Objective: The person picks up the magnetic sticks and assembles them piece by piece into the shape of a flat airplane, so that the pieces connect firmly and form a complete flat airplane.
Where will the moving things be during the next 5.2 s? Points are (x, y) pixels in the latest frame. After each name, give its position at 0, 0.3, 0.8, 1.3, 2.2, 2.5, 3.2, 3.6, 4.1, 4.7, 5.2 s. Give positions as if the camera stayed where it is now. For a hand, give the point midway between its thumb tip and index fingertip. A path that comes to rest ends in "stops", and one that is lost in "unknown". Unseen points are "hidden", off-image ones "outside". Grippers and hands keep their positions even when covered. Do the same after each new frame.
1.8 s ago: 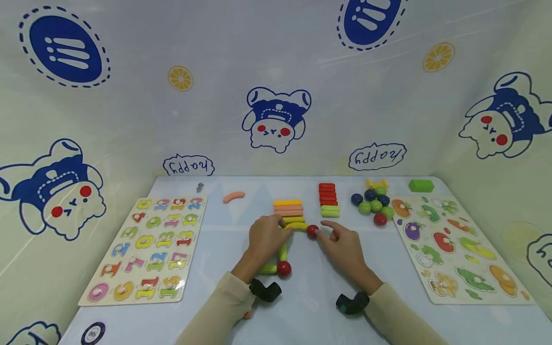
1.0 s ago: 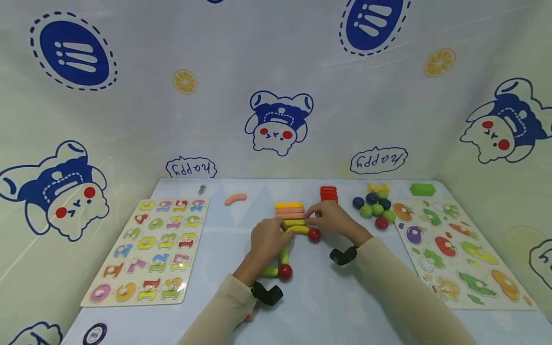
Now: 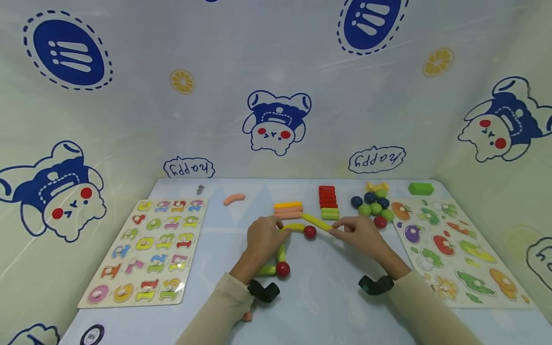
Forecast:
long straight yellow magnetic stick: (318, 223) (331, 245) (319, 247) (315, 247) (314, 245) stops
red magnetic ball: (380, 221) (380, 221) (380, 221) (380, 221) (380, 221) (380, 221) (381, 222) (380, 222) (370, 222) (355, 221) (325, 256)
left hand: (284, 231) (284, 229) (286, 231) (287, 229) (283, 271) (281, 271) (278, 267) (289, 265) (309, 262) stops
right hand: (328, 232) (339, 258) (322, 264) (316, 266) (313, 263) (311, 265) (377, 222) (381, 224) (371, 225) (353, 222) (323, 257)

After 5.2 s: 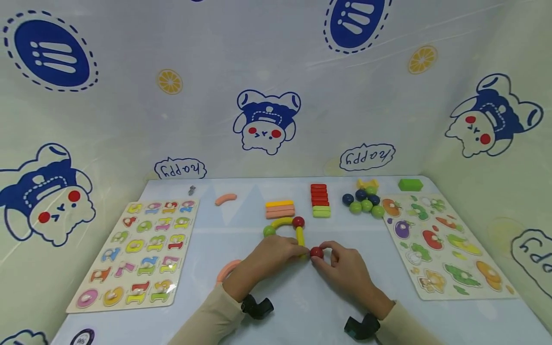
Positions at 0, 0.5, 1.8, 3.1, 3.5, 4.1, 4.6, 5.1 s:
red magnetic ball: (317, 254) (305, 265) stops
short light green magnetic stick: (322, 215) (322, 215) (322, 215) (306, 227) (286, 260) stops
left hand: (303, 259) (304, 258) (270, 265) (271, 265) (270, 265) (270, 265) (250, 274) (234, 309)
right hand: (315, 255) (304, 268) (315, 245) (309, 232) (290, 264) (288, 267) (288, 266) (283, 268)

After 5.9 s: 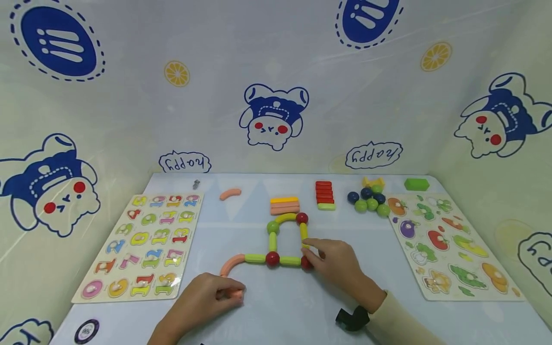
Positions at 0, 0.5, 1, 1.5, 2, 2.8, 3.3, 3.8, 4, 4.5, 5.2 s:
short light green magnetic stick: (326, 206) (326, 206) (325, 206) (324, 210) (260, 289) (247, 289) (255, 292) (250, 301) stops
right hand: (301, 249) (333, 214) (331, 209) (328, 215) (267, 292) (251, 291) (254, 298) (251, 304) (251, 303) (260, 290) (357, 205)

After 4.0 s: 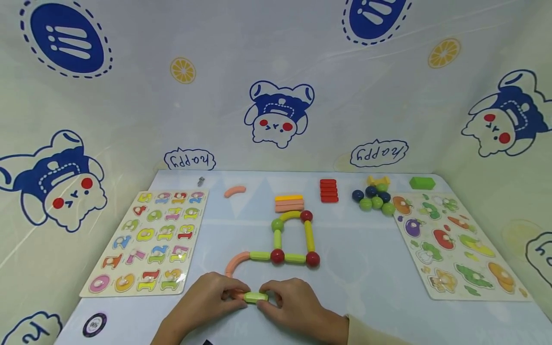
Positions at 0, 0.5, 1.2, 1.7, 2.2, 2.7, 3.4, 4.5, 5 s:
green magnetic ball: (366, 204) (366, 204) (365, 204) (366, 202) (362, 206) (337, 214) (279, 290) (274, 299) (275, 299)
left hand: (246, 302) (244, 302) (249, 303) (249, 302) (249, 302) (249, 302) (250, 301) (271, 301) (275, 302)
right hand: (256, 300) (265, 287) (362, 203) (365, 202) (362, 206) (337, 216) (278, 292) (274, 301) (285, 285)

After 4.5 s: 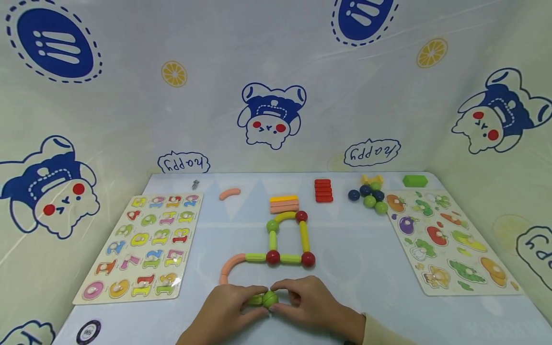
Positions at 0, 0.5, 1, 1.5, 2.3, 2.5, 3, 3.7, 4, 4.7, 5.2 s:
short red magnetic stick: (324, 199) (324, 199) (324, 199) (324, 199) (324, 199) (324, 199) (322, 199) (317, 249) (297, 294) (275, 324) (268, 324)
right hand: (270, 302) (280, 286) (307, 215) (289, 208) (304, 201) (319, 198) (326, 203) (318, 255) (297, 302) (275, 338) (268, 337)

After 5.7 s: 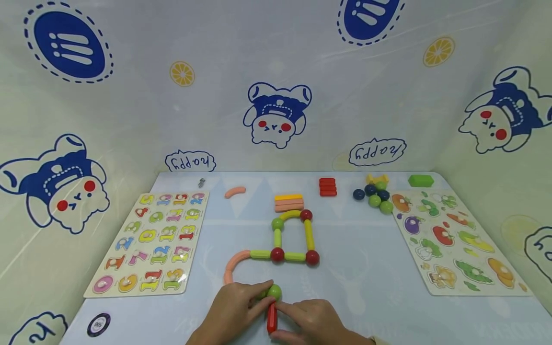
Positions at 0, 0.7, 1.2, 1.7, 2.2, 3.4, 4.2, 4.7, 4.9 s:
dark blue magnetic ball: (358, 195) (358, 195) (358, 195) (358, 194) (359, 194) (271, 333) (271, 342) stops
left hand: (274, 294) (274, 293) (274, 292) (274, 293) (274, 293) (275, 293) (273, 293) (272, 331) (272, 340)
right hand: (271, 323) (270, 323) (312, 243) (356, 194) (359, 194) (272, 333) (269, 344) (281, 239) (267, 198)

